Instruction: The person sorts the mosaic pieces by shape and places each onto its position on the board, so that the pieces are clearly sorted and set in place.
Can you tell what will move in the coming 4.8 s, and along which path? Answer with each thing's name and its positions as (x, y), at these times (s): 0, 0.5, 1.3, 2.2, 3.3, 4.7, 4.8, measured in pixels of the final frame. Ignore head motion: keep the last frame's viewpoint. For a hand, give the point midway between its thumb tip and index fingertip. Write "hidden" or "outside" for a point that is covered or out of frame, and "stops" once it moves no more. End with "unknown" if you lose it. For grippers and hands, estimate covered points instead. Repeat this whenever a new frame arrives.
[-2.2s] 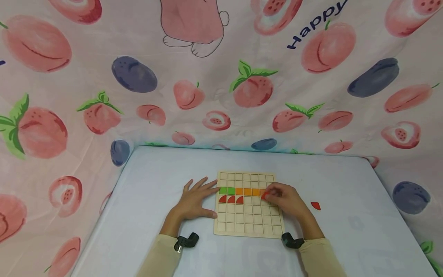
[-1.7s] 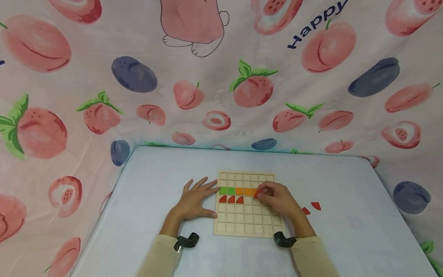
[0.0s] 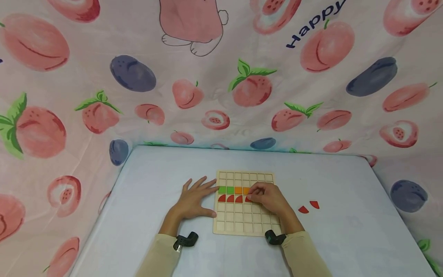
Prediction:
right hand: (249, 195) (249, 197) (248, 198) (249, 199) (250, 200) (295, 194) (300, 195)

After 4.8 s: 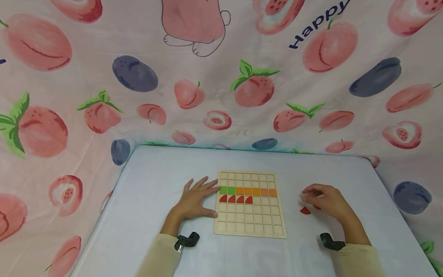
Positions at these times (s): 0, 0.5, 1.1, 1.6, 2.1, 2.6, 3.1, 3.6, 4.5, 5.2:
red quarter-circle mosaic piece: (317, 206) (317, 206) (316, 205) (317, 204) (317, 200) (304, 199) (289, 195) (277, 195) (265, 196) (261, 199)
right hand: (302, 196) (315, 202) (317, 206) (317, 205) (312, 198) (300, 196) (287, 193) (276, 193) (263, 194) (260, 196)

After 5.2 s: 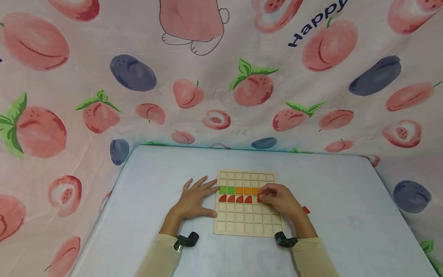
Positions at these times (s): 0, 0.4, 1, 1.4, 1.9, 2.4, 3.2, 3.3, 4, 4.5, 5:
red quarter-circle mosaic piece: (307, 210) (307, 210) (307, 210) (307, 210) (307, 210) (307, 210) (307, 210) (307, 210) (304, 210) (302, 208) (289, 204)
right hand: (259, 195) (258, 196) (258, 196) (258, 197) (258, 197) (260, 199) (293, 198) (296, 200) (304, 210) (299, 205) (289, 200)

